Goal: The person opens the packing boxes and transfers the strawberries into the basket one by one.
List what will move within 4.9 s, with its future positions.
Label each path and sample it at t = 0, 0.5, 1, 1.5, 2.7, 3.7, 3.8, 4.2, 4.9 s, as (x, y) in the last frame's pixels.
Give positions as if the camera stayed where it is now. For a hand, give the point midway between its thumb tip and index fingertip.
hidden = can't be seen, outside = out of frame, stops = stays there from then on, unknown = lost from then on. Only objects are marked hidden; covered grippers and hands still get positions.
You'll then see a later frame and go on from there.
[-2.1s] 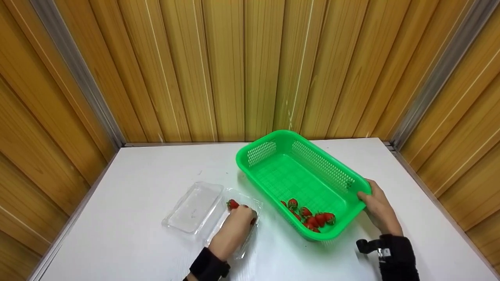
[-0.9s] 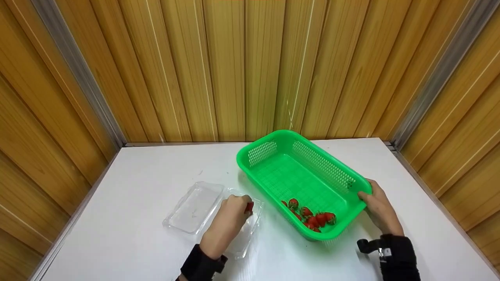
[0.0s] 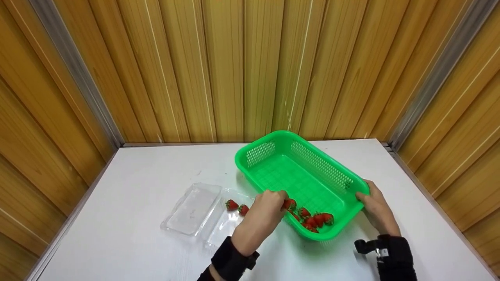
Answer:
red strawberry: (287, 204) hidden hidden hidden (302, 211) stops
left hand: (287, 209) (308, 223) (309, 223) (307, 223) (250, 219) stops

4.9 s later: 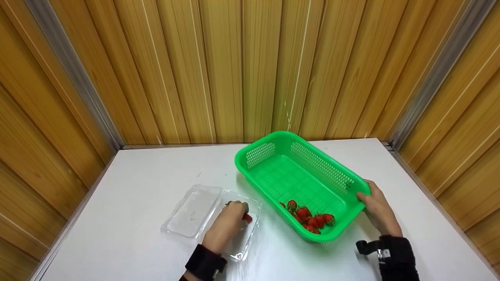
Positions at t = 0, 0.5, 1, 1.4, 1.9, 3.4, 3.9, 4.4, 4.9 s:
red strawberry: (247, 218) (248, 219) (246, 219) (244, 216) (245, 216) (250, 212) (273, 207) (297, 211) (316, 213)
left hand: (250, 221) (248, 222) (247, 224) (247, 222) (246, 222) (252, 218) (275, 214) (296, 217) (317, 220)

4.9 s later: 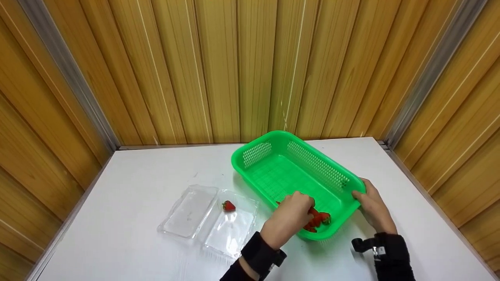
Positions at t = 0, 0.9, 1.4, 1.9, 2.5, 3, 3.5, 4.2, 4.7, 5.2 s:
left hand: (313, 219) (322, 222) (314, 217) (283, 214) (235, 214) (235, 213) (234, 214) (237, 210) (240, 208) unknown

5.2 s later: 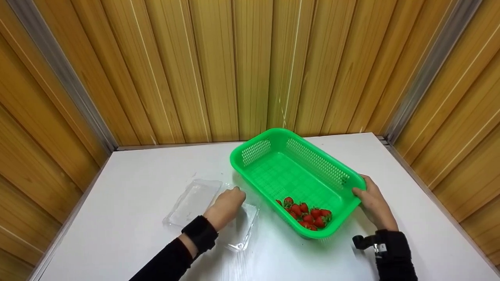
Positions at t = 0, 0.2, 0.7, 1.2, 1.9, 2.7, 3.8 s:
red strawberry: hidden hidden hidden hidden hidden (272, 183) (305, 208)
clear plastic clamshell box: (212, 215) (211, 214) (212, 213) (205, 207) stops

